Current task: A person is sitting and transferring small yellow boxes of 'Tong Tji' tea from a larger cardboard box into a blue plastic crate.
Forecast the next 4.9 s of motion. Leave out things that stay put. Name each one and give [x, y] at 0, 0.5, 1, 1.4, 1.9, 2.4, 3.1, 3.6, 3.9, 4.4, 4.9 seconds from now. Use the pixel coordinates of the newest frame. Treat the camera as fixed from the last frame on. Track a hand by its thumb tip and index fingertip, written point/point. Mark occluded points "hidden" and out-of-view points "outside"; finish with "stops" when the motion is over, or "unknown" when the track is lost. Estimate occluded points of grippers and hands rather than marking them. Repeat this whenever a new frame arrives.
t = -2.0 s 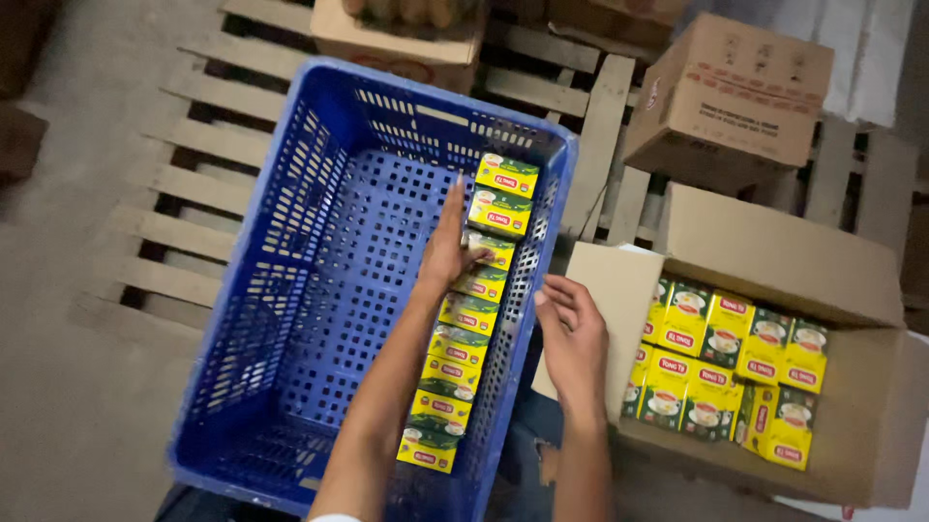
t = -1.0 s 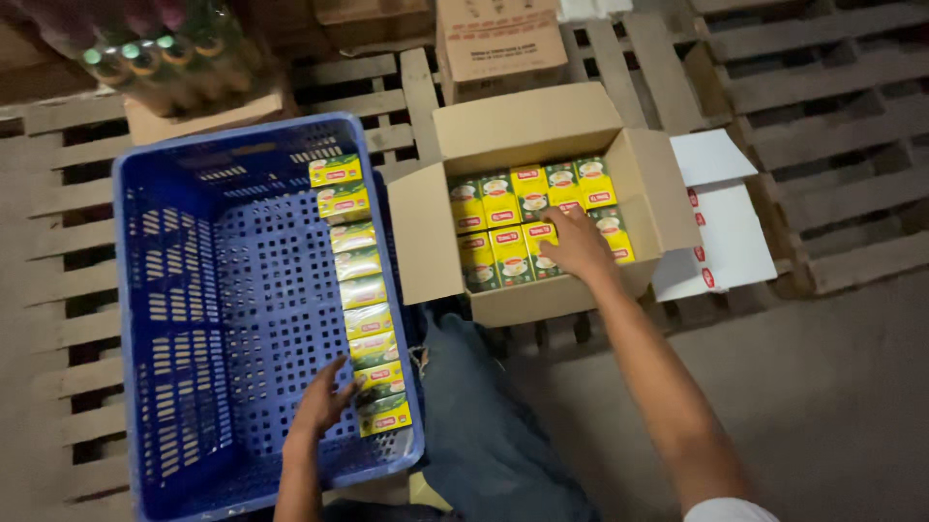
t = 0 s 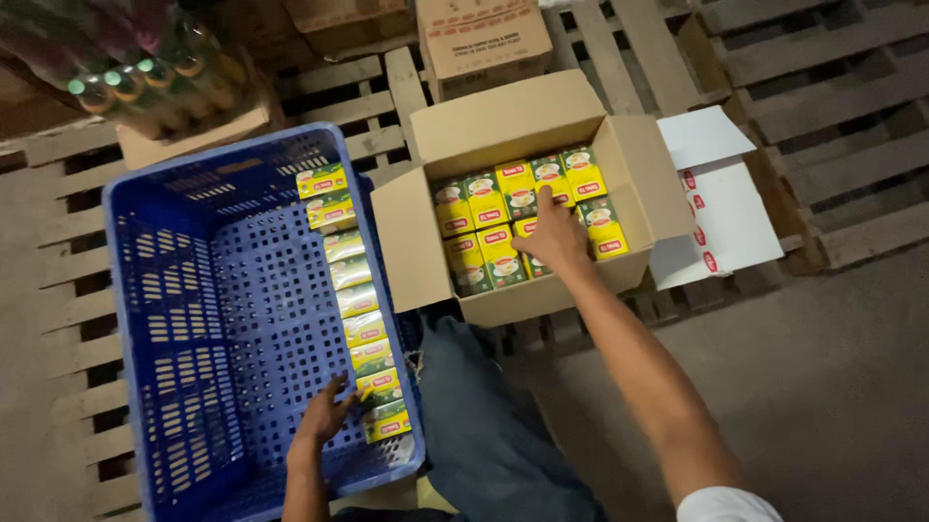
yellow and green tea box: [534, 245] [487, 227] [320, 334] [309, 294] [335, 255] [334, 243] stops
left hand: [360, 392]/[348, 373] [343, 378]/[332, 360] [272, 352]/[258, 317] [288, 303]/[272, 287] [315, 259]/[306, 258] [313, 242]/[302, 241] [334, 259]/[314, 216] [343, 263]/[312, 216] [340, 276]/[291, 239] [375, 413]/[357, 372] [370, 414]/[356, 392]
right hand: [513, 241]/[541, 202] [507, 219]/[495, 167] [336, 337]/[328, 294] [317, 289]/[321, 257] [339, 226]/[356, 204] [330, 223]/[344, 198] [328, 229]/[341, 204] [337, 220]/[342, 202] [336, 240]/[343, 235] [451, 294]/[431, 297] [547, 186]/[548, 155]

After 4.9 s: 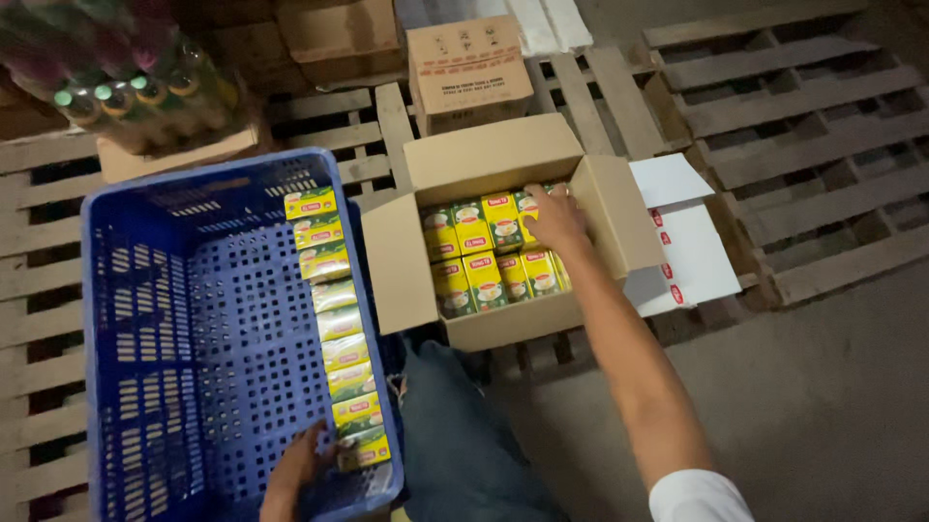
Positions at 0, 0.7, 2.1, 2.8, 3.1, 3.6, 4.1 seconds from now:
yellow and green tea box: [533, 212] [530, 221] [306, 327] [316, 310] [327, 297] stops
left hand: [343, 444]/[329, 420] [345, 439]/[329, 418] [270, 332]/[259, 304] [295, 299]/[278, 297] [305, 285]/[294, 286] [331, 308]/[285, 265] [331, 300]/[301, 262]
right hand: [528, 218]/[529, 189] [515, 266]/[532, 227] [302, 322]/[300, 289] [332, 254]/[345, 237] [327, 253]/[337, 240] [322, 254]/[332, 241] [317, 257]/[330, 242]

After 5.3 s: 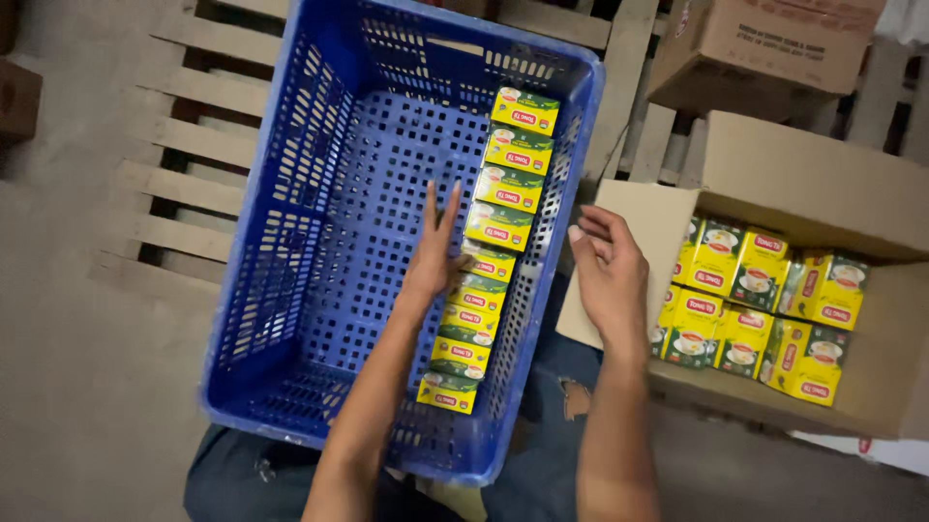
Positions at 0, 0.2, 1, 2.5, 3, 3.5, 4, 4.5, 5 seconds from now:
yellow and green tea box: [759, 270] [759, 270] [764, 267] [487, 312] [452, 269] [485, 263] [492, 265] stops
left hand: [470, 262]/[457, 187] [463, 291]/[457, 232] [449, 348]/[452, 312] [443, 309]/[455, 275] [443, 266]/[416, 241] [484, 251]/[465, 231] [490, 263]/[455, 224] [493, 280]/[491, 224] [478, 283]/[493, 228]
right hand: [578, 232]/[587, 208] [598, 261]/[597, 236] [740, 276]/[800, 252] [512, 333]/[526, 291] [542, 241]/[565, 217] [539, 240]/[568, 211] [533, 240]/[562, 212] [532, 244]/[559, 216] [530, 248]/[557, 217]

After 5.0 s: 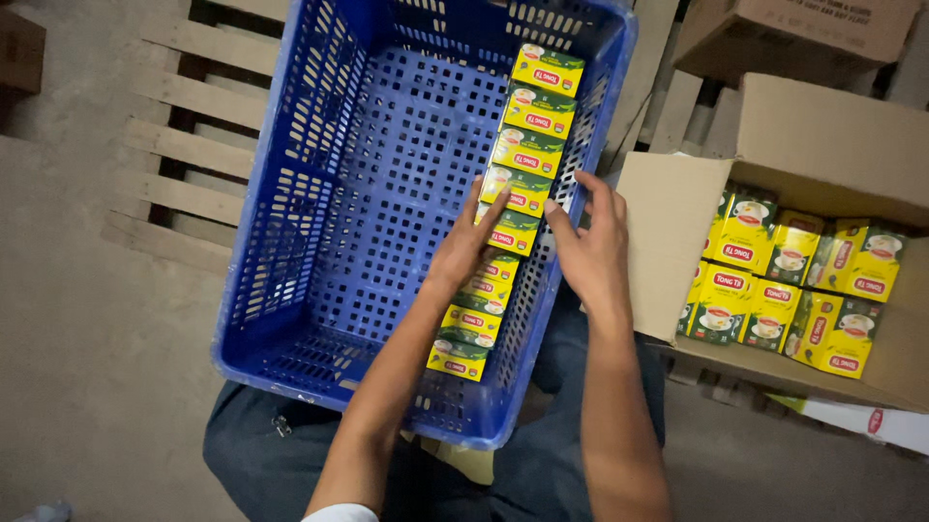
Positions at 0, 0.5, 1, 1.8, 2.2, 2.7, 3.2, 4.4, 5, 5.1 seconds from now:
yellow and green tea box: [721, 303] [721, 303] [721, 303] [759, 306] [800, 284] [581, 275] [493, 292] [503, 264] stops
left hand: [492, 247]/[510, 189] [501, 269]/[491, 194] [473, 293]/[464, 229] [461, 305]/[438, 264] [451, 322]/[435, 284] [449, 334]/[444, 293] [479, 286]/[474, 258] [490, 252]/[479, 242] [488, 289]/[495, 227] [486, 286]/[496, 225]
right hand: [550, 205]/[579, 175] [592, 220]/[601, 193] [725, 288]/[735, 262] [758, 294]/[792, 276] [857, 301]/[886, 292] [595, 314]/[637, 268] [497, 328]/[514, 274] [569, 221]/[605, 196] [561, 225]/[591, 197] [556, 226]/[588, 199]

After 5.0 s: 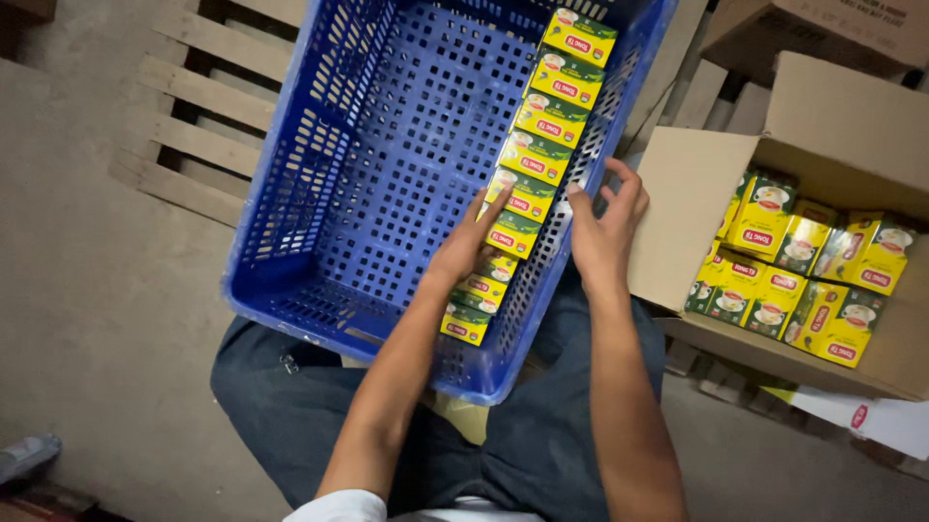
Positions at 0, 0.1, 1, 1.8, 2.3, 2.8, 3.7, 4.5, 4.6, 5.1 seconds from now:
yellow and green tea box: [764, 215] [764, 215] [764, 215] [764, 215] [772, 207] [803, 254] [522, 221] [441, 261] [454, 264] [484, 261]
left hand: [495, 254]/[508, 190] [493, 250]/[510, 188] [500, 262]/[498, 183] [435, 302]/[434, 250] [447, 277]/[443, 245] [449, 276]/[445, 243] [450, 235]/[445, 196] [433, 261]/[420, 228] [441, 254]/[431, 231] [478, 257]/[469, 246]
right hand: [577, 189]/[610, 163] [572, 189]/[607, 165] [566, 195]/[596, 169] [803, 245]/[827, 215] [745, 219]/[820, 184] [808, 241]/[859, 236] [550, 220]/[565, 184] [539, 199]/[558, 168] stops

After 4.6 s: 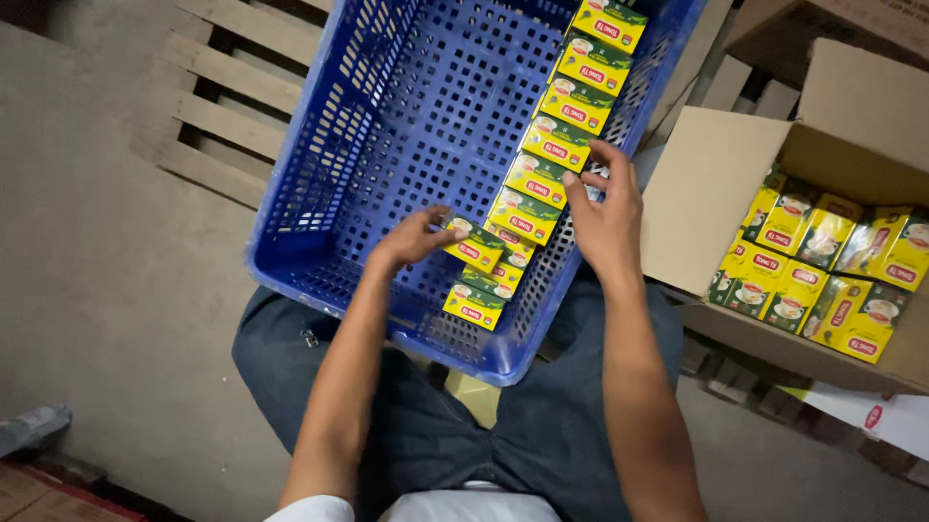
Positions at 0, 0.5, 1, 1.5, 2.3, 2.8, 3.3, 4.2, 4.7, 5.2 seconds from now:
yellow and green tea box: [473, 245] [503, 244] [516, 250] stops
yellow and green tea box: [906, 251] [906, 251] [906, 251] [906, 251] [906, 251] [906, 251] [906, 251] [914, 239] [919, 240] outside
left hand: [461, 234]/[451, 212] [498, 239]/[488, 229] [512, 231]/[483, 198] [505, 271]/[539, 216] [511, 271]/[488, 190] [508, 279]/[486, 203] [515, 283]/[490, 184] [479, 269]/[450, 195] [469, 262]/[448, 198] [464, 249]/[433, 205]
right hand: [567, 178]/[591, 145] [569, 177]/[591, 144] [567, 181]/[587, 147] [567, 186]/[584, 149] [565, 191]/[578, 155] [573, 201]/[582, 165] [800, 236]/[820, 212] [848, 238]/outside [877, 249]/outside outside

